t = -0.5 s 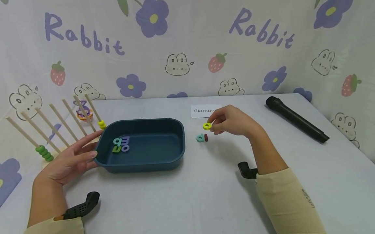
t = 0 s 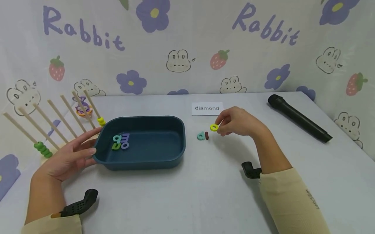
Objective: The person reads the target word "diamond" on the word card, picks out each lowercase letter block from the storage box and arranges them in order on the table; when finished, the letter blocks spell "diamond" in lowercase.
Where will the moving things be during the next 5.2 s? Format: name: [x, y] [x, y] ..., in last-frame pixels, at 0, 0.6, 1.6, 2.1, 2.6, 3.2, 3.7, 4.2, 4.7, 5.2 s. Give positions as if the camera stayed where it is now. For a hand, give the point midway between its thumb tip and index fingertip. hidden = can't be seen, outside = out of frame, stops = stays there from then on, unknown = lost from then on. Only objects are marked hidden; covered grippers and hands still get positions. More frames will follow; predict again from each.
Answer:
yellow letter a block: [214, 127] [215, 133] stops
right hand: [218, 128] [218, 133] [217, 134] [212, 123] [190, 111] [167, 110] [153, 113] [142, 116] [138, 125] [135, 129]

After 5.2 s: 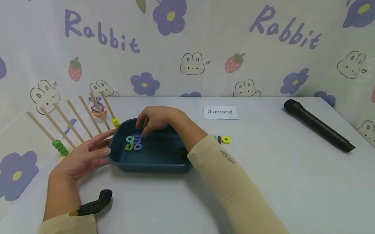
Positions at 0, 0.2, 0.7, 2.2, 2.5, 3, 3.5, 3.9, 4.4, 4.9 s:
purple letter m block: [138, 139] [138, 139] [138, 139] [139, 144] [139, 145] [140, 143] [144, 140] [144, 138] [145, 127] [153, 120]
right hand: [148, 131] [147, 133] [145, 135] [150, 142] [149, 142] [148, 142] [152, 140] [150, 137] [152, 126] [160, 120]

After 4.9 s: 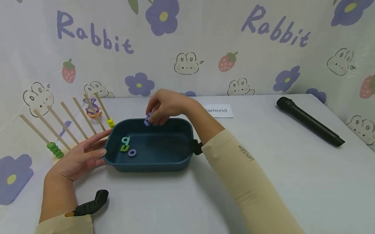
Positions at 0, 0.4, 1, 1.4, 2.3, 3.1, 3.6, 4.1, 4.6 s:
purple letter m block: [148, 120] [155, 119] [167, 111] [178, 108] [209, 115] [223, 121] [231, 130] [231, 137] [231, 138]
right hand: [155, 119] [162, 119] [175, 111] [184, 108] [211, 115] [223, 121] [230, 130] [229, 136] [230, 137]

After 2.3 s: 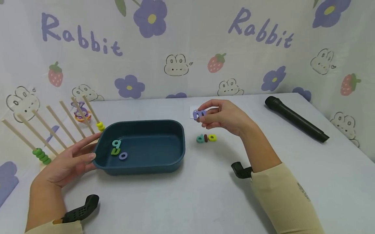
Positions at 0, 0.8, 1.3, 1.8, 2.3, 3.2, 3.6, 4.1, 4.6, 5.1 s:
purple letter m block: [199, 115] [213, 120] [222, 130] [222, 136] stops
right hand: [202, 115] [213, 121] [221, 130] [220, 135] [221, 136] [220, 128] [211, 119] [193, 113] [167, 112] [143, 117]

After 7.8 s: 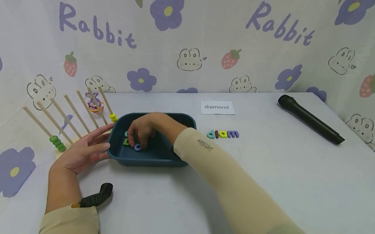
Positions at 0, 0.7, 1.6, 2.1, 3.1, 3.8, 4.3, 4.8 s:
purple letter o block: [138, 147] [137, 144] [141, 124] [153, 118] [181, 110] [211, 112] [229, 119] [234, 122]
right hand: [146, 145] [145, 142] [149, 123] [160, 119] [186, 112] [212, 113] [228, 120] [233, 124]

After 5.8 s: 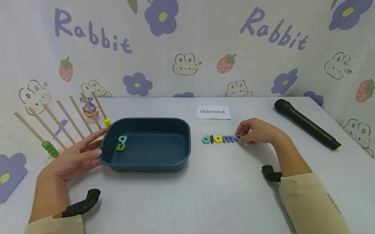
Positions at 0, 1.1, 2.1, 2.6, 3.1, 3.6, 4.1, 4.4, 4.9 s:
right hand: [235, 137] [236, 136] [210, 110] [183, 104] [153, 106] [137, 122] [130, 137] [129, 143] [131, 147]

